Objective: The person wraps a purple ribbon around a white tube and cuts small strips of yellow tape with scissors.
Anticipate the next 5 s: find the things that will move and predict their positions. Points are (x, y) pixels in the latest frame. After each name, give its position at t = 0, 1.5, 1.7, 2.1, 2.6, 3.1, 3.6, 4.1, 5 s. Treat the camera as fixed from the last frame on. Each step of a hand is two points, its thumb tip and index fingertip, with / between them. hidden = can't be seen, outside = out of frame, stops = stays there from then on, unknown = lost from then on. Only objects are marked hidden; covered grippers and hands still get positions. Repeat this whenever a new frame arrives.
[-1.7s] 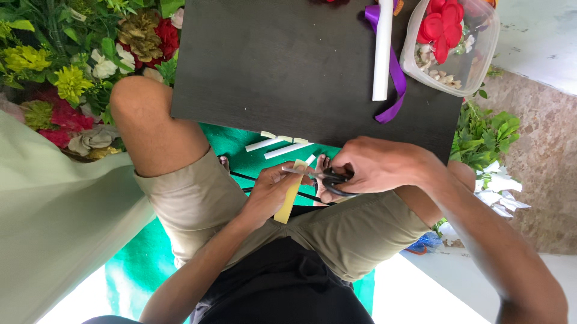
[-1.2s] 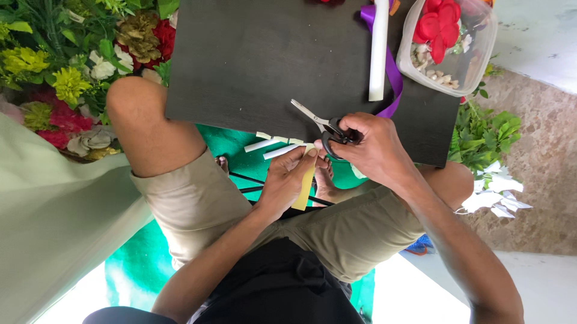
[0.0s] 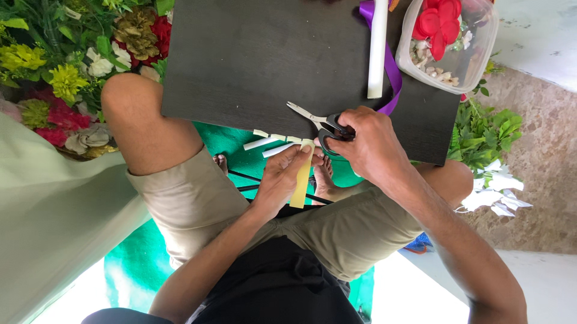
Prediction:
black-handled scissors: (325, 125) (347, 158) (346, 158) (346, 158) (360, 170) (351, 135) (335, 131) stops
roll of yellow tape: (301, 181) (301, 183) (300, 182) (300, 183) (296, 195) (318, 181) (318, 180) (317, 182) (312, 194)
left hand: (313, 146)/(324, 152) (312, 147)/(325, 154) (313, 148)/(325, 154) (313, 148)/(325, 155) (310, 169)/(320, 174) (335, 152)/(343, 155) (333, 146)/(339, 157) (331, 150)/(337, 158) (323, 188)/(318, 183)
right hand: (328, 139)/(343, 134) (344, 173)/(369, 175) (338, 174)/(366, 175) (342, 175)/(373, 169) (355, 179)/(376, 181) (351, 152)/(357, 155) (333, 145)/(353, 149) (335, 145)/(351, 141) (343, 147)/(355, 140)

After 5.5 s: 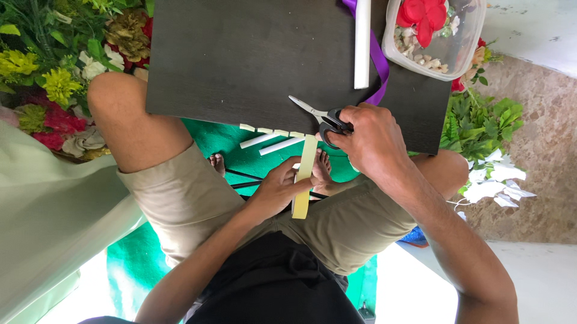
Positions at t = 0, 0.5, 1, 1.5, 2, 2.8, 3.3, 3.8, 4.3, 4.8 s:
black-handled scissors: (325, 120) (325, 119) (357, 156) (352, 154) (348, 150) (347, 150) (344, 155) (340, 156) (353, 154) (350, 123)
roll of yellow tape: (301, 192) (302, 183) (305, 179) (304, 180) (303, 180) (302, 183) (303, 190) (306, 192) (313, 187) (318, 177)
left hand: (321, 180)/(317, 162) (313, 145)/(321, 157) (313, 144)/(323, 151) (314, 144)/(324, 149) (313, 143)/(323, 150) (316, 148)/(324, 154) (320, 163)/(324, 170) (323, 165)/(328, 173) (328, 161)/(334, 167) (331, 145)/(339, 150)
right hand: (331, 137)/(343, 128) (331, 136)/(344, 129) (353, 174)/(367, 164) (349, 168)/(381, 171) (342, 168)/(373, 167) (345, 167)/(374, 162) (342, 177)/(375, 167) (339, 174)/(372, 165) (353, 171)/(364, 163) (349, 141)/(358, 135)

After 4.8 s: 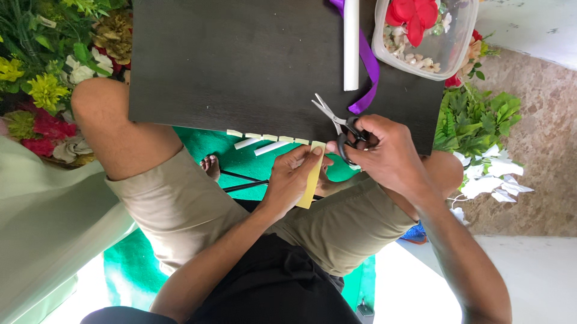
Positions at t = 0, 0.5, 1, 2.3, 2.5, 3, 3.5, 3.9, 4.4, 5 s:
black-handled scissors: (341, 126) (326, 124) (330, 125) (351, 158) (350, 158) (350, 158) (368, 158) (367, 140) (347, 128) (338, 126)
roll of yellow tape: (309, 182) (308, 182) (308, 183) (311, 183) (311, 183) (310, 185) (318, 189) (326, 180) stops
left hand: (322, 149)/(330, 154) (319, 150)/(325, 159) (321, 150)/(328, 154) (322, 151)/(329, 157) (321, 151)/(329, 159) (321, 152)/(329, 160) (328, 162)/(337, 170) (336, 149)/(344, 153) (338, 146)/(344, 157) (336, 149)/(342, 159)
right hand: (340, 145)/(350, 138) (327, 139)/(345, 138) (336, 142)/(351, 135) (348, 174)/(378, 177) (349, 174)/(378, 176) (346, 173)/(378, 173) (365, 180)/(410, 161) (363, 161)/(381, 163) (350, 141)/(369, 146) (342, 143)/(357, 139)

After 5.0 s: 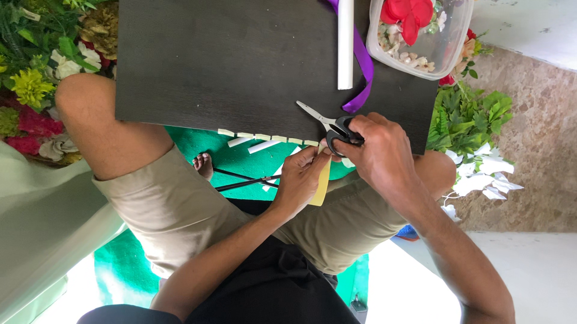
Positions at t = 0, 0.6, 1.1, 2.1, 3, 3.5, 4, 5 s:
black-handled scissors: (333, 125) (347, 132) (372, 162) (361, 160) (364, 132) (350, 128) (349, 127) (375, 140)
roll of yellow tape: (320, 182) (321, 184) (321, 184) (322, 189) (339, 183) stops
left hand: (330, 149)/(336, 159) (330, 152)/(337, 159) (328, 154)/(337, 162) (330, 161)/(337, 169) (344, 152)/(353, 158) (348, 149)/(357, 158) (346, 147)/(354, 156) (344, 151)/(352, 155)
right hand: (336, 142)/(352, 139) (355, 151)/(370, 145) (371, 172)/(391, 179) (358, 174)/(386, 175) (369, 147)/(376, 150) (357, 141)/(368, 140) (353, 141)/(368, 143) (370, 162)/(387, 158)

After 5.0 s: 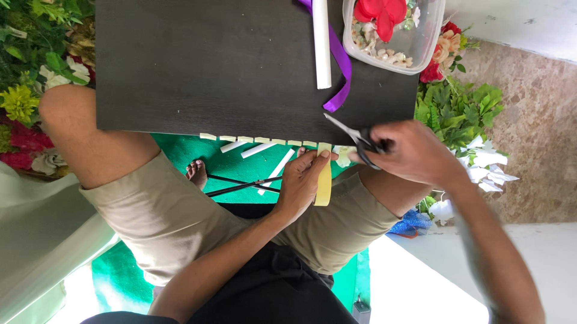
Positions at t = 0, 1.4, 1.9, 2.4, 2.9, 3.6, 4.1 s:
black-handled scissors: (359, 138) (358, 157) (361, 161) (382, 132) (370, 121) (379, 126) (379, 126)
roll of yellow tape: (323, 182) (322, 183) (314, 195) (231, 152) (179, 42) (156, 50) (156, 50)
white tube: (322, 41) (322, 41) (322, 41) (322, 41) (322, 41) (334, 3) (332, 219)
purple ribbon strip: (342, 58) (342, 58) (342, 58) (342, 58) (342, 58) (340, 43) (418, 199)
left hand: (327, 149)/(336, 153) (326, 152)/(335, 158) (323, 168)/(325, 186) (252, 149)/(250, 123) (209, 45)/outside outside (410, 205)/(404, 217)
right hand: (354, 159)/(371, 154) (354, 173)/(383, 172) (359, 177)/(381, 178) (382, 148)/(416, 153) (360, 117)/(383, 126) (301, 97)/(320, 122) (414, 233)/(400, 201)

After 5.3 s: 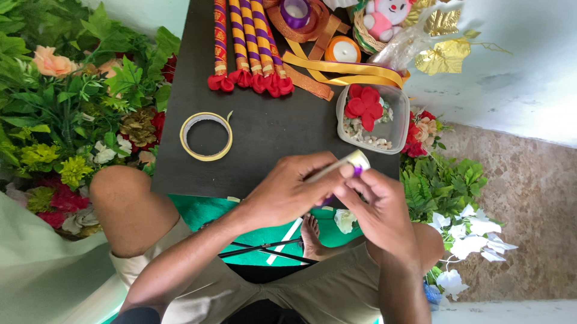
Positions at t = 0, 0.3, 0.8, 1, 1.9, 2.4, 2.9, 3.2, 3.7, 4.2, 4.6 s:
white tube: (332, 173) (316, 146) (295, 164) (295, 163) (290, 164) (290, 166) (296, 161) (291, 158) (291, 157) (294, 161) (293, 162)
purple ribbon strip: (354, 176) (334, 170) (329, 160) (328, 160) (330, 158) (331, 158) (338, 159) (329, 159) (329, 157) (334, 160) (337, 163)
left hand: (345, 167)/(345, 189) (329, 140)/(329, 161) (318, 121)/(322, 157) (321, 117)/(318, 161) (310, 104)/(307, 151) (310, 103)/(304, 150) (316, 111)/(315, 159) (315, 113)/(308, 156) (307, 102)/(305, 149) stops
right hand: (330, 193)/(322, 178) (329, 165)/(333, 166) (325, 140)/(329, 151) (321, 138)/(325, 148) (322, 133)/(321, 139) (320, 134)/(320, 136) (321, 130)/(317, 134) (319, 132)/(317, 134) (318, 128)/(317, 136) (318, 130)/(317, 138) (316, 130)/(309, 134)

